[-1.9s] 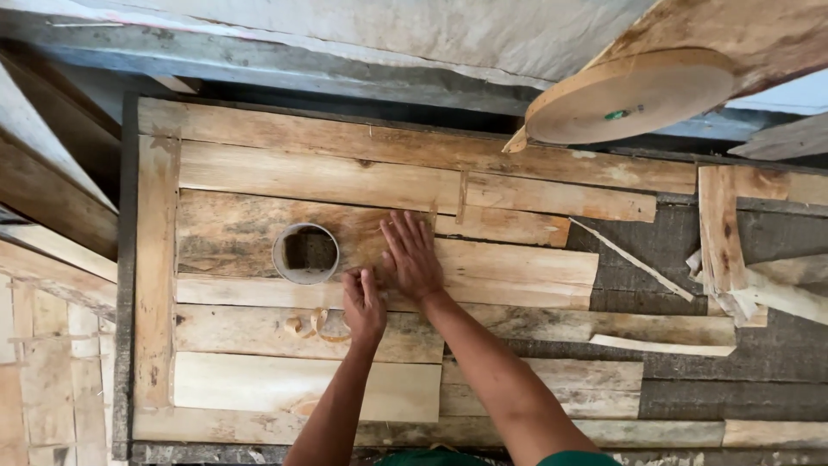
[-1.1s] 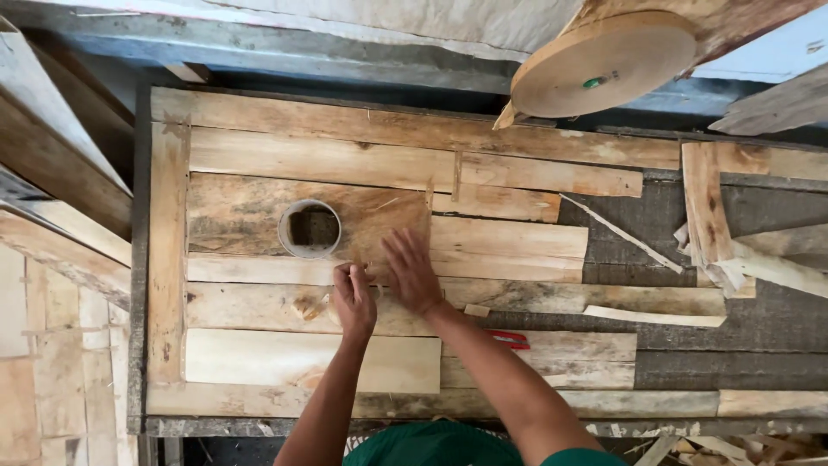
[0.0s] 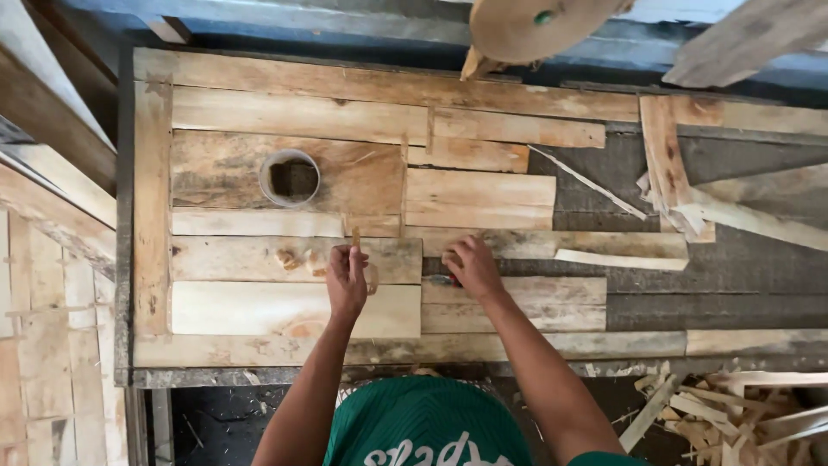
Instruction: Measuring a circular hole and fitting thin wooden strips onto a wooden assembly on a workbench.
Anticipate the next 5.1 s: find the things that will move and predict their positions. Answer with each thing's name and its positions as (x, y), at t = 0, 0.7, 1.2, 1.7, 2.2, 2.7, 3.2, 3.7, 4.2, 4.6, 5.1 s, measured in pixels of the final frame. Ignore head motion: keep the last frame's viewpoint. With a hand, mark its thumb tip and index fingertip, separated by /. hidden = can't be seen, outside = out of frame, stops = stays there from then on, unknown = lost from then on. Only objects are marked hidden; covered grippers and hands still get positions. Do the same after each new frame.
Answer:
red utility knife: (444, 280) (457, 289) (457, 290) (476, 267) (470, 256) (473, 252) (506, 210) (512, 200) (516, 211) stops
curled strip of brown paper tape: (310, 261) (336, 280) (340, 282) (344, 273) (335, 272) (331, 269) (331, 270) (332, 271) (327, 275) (322, 281) (335, 285)
left hand: (355, 250)/(357, 253) (381, 283)/(376, 274) (392, 287)/(377, 267) (388, 269)/(384, 268) (381, 256)/(372, 250) (364, 257)/(355, 241) (369, 256)/(361, 246) (378, 259)/(366, 248) (376, 265)/(369, 253) (390, 280)/(395, 259) (408, 284)/(411, 280)
right hand: (446, 261)/(450, 250) (475, 279)/(472, 270) (470, 301)/(469, 283) (487, 279)/(484, 260) (485, 264)/(484, 246) (482, 266)/(484, 246) (512, 223)/(518, 205) (510, 219)/(521, 196) (410, 282)/(415, 275) (409, 288)/(414, 280) (431, 272)/(430, 266)

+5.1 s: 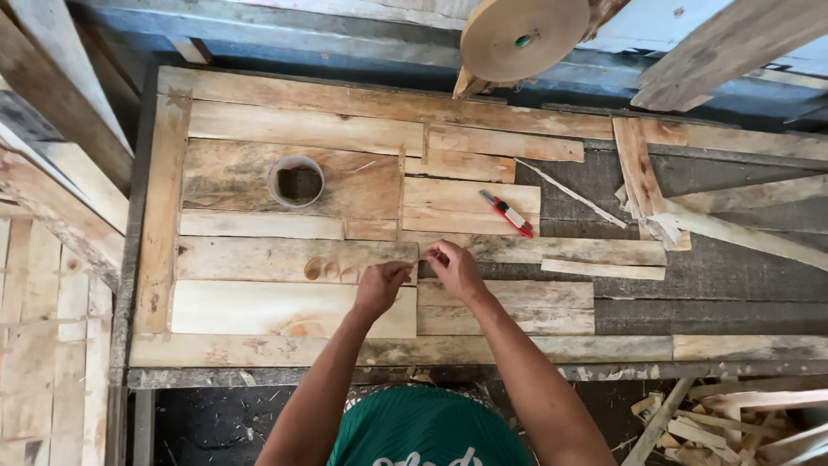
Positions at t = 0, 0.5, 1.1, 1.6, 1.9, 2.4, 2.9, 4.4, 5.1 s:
curled strip of brown paper tape: (338, 271) (377, 244) (374, 224) (364, 213) (369, 206) (370, 208) (369, 209) (370, 214) (375, 209)
left hand: (407, 270)/(409, 267) (438, 242)/(436, 245) (422, 198)/(423, 198) (429, 176)/(430, 181) (442, 161)/(444, 170) (448, 160)/(451, 169) (447, 161)/(450, 169) (448, 165)/(449, 172) (480, 175)/(475, 174)
right hand: (428, 257)/(428, 251) (461, 223)/(460, 214) (456, 160)/(455, 142) (455, 157)/(445, 143) (461, 147)/(456, 138) (448, 145)/(457, 143) (444, 148)/(457, 145) (443, 156)/(461, 145) (443, 159)/(461, 148)

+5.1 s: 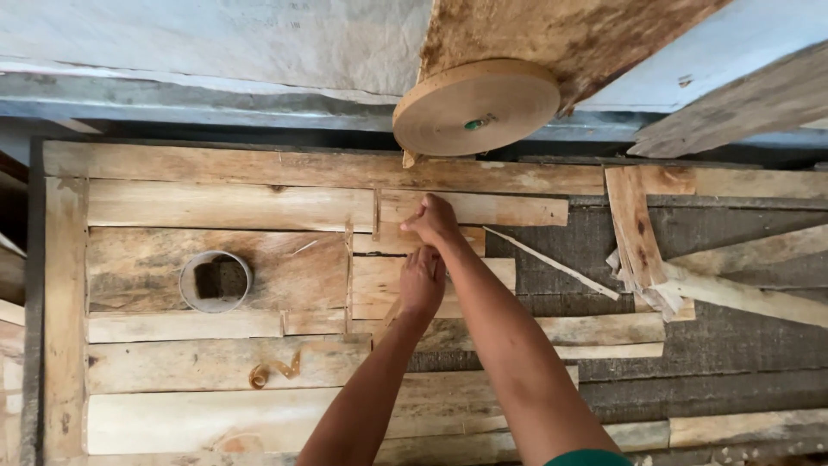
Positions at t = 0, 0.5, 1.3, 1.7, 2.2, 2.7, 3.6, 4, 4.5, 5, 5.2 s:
left hand: (440, 257)/(435, 255) (444, 272)/(440, 257) (444, 273)/(432, 245) (445, 274)/(439, 254) (411, 253)/(398, 230) (411, 253)/(391, 224) (411, 251)/(394, 223) (422, 271)/(391, 223) (422, 272)/(397, 233) stops
right hand: (403, 228)/(423, 216) (459, 233)/(463, 226) (475, 250)/(485, 235) (471, 248)/(482, 229) (471, 250)/(482, 233) (471, 250)/(482, 231) (483, 249)/(494, 233) (491, 263)/(509, 247) (507, 259)/(512, 253) stops

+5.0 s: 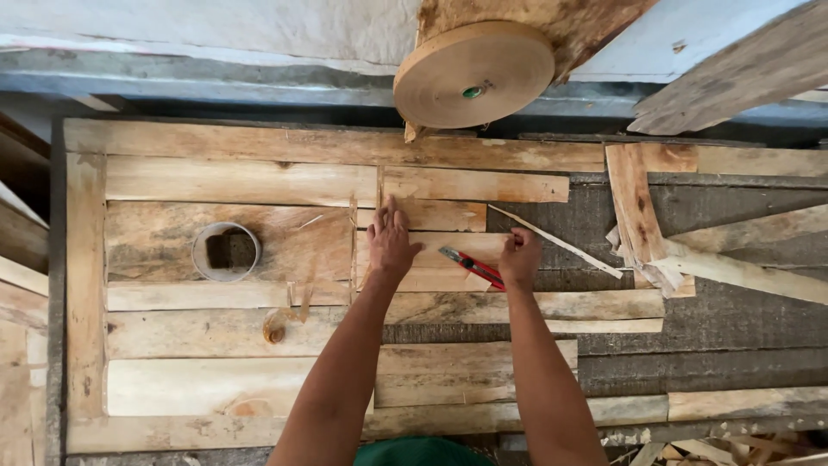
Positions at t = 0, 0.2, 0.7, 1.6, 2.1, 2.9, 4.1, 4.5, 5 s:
plastic cup with dark sponge: (226, 251) (226, 251) (226, 251) (226, 251) (226, 251) (226, 251) (295, 301) (294, 297) (312, 287)
curled strip of brown paper tape: (285, 318) (285, 318) (285, 318) (307, 354) (289, 391) (134, 389) (211, 352) (244, 344) (262, 320)
left hand: (423, 249)/(399, 209) (423, 249)/(398, 209) (423, 248)/(400, 211) (407, 306)/(404, 302) (370, 344)/(355, 321) (55, 360)/(68, 348) (252, 313)/(260, 319) (290, 312)/(292, 317) (305, 298)/(302, 306)
right hand: (508, 235)/(514, 229) (510, 236)/(514, 232) (502, 242)/(512, 230) (424, 301)/(427, 293) (384, 341)/(390, 337) (263, 274)/(278, 254) (321, 305)/(335, 287) (301, 303)/(310, 297) (307, 294)/(343, 262)

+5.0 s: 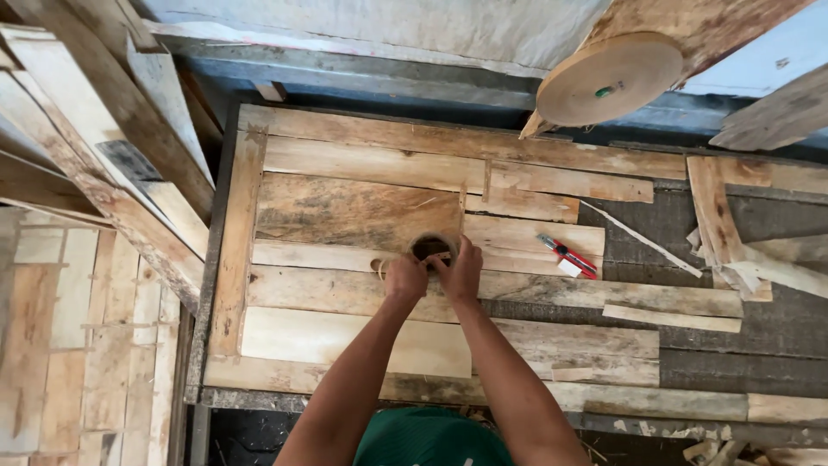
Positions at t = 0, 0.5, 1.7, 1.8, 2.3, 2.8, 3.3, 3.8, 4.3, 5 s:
plastic cup with dark sponge: (432, 252) (433, 253) (413, 246) stops
curled strip of brown paper tape: (415, 264) (419, 264) (368, 259) (364, 256) (358, 256) (364, 244) (375, 235) (389, 230) stops
left hand: (424, 262)/(419, 270) (424, 266)/(423, 275) (356, 258)/(358, 264) (350, 253)/(352, 260) (337, 228)/(341, 235) (343, 196)/(345, 197) (350, 177)/(346, 177) (358, 173)/(342, 149) (365, 180)/(348, 140) (357, 172)/(345, 136)
right hand: (428, 258)/(462, 233) (432, 253)/(462, 239) (380, 251)/(388, 248) (373, 246)/(382, 239) (360, 207)/(364, 204) (360, 162)/(363, 163) (363, 140)/(366, 145) (366, 141)/(369, 140) stops

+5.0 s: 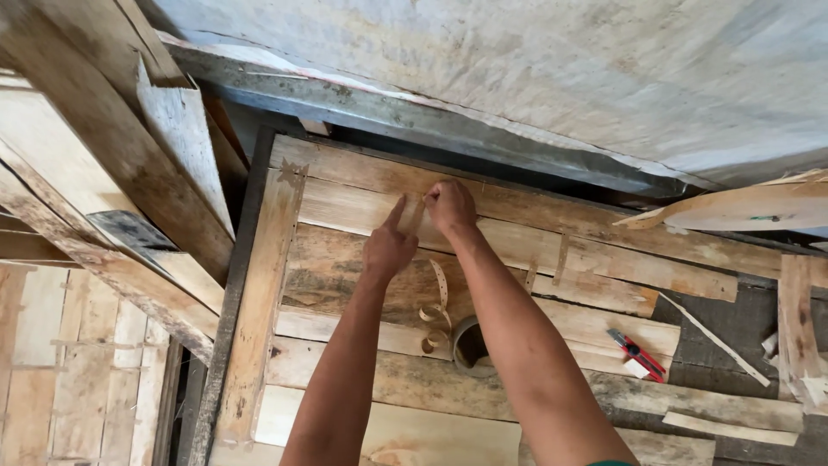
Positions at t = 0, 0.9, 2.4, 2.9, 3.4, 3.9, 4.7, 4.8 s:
left hand: (411, 239)/(401, 194) (410, 239)/(396, 197) (412, 229)/(404, 234) (423, 228)/(414, 232) (421, 229)/(411, 234) (421, 231)/(412, 235) (417, 241)/(410, 229) (416, 241)/(411, 233)
right hand: (425, 196)/(430, 199) (416, 199)/(439, 191) (414, 206)/(438, 192) (415, 210)/(435, 186) (413, 210)/(439, 174) (413, 211)/(438, 178) (414, 200)/(431, 193) (413, 206)/(436, 191)

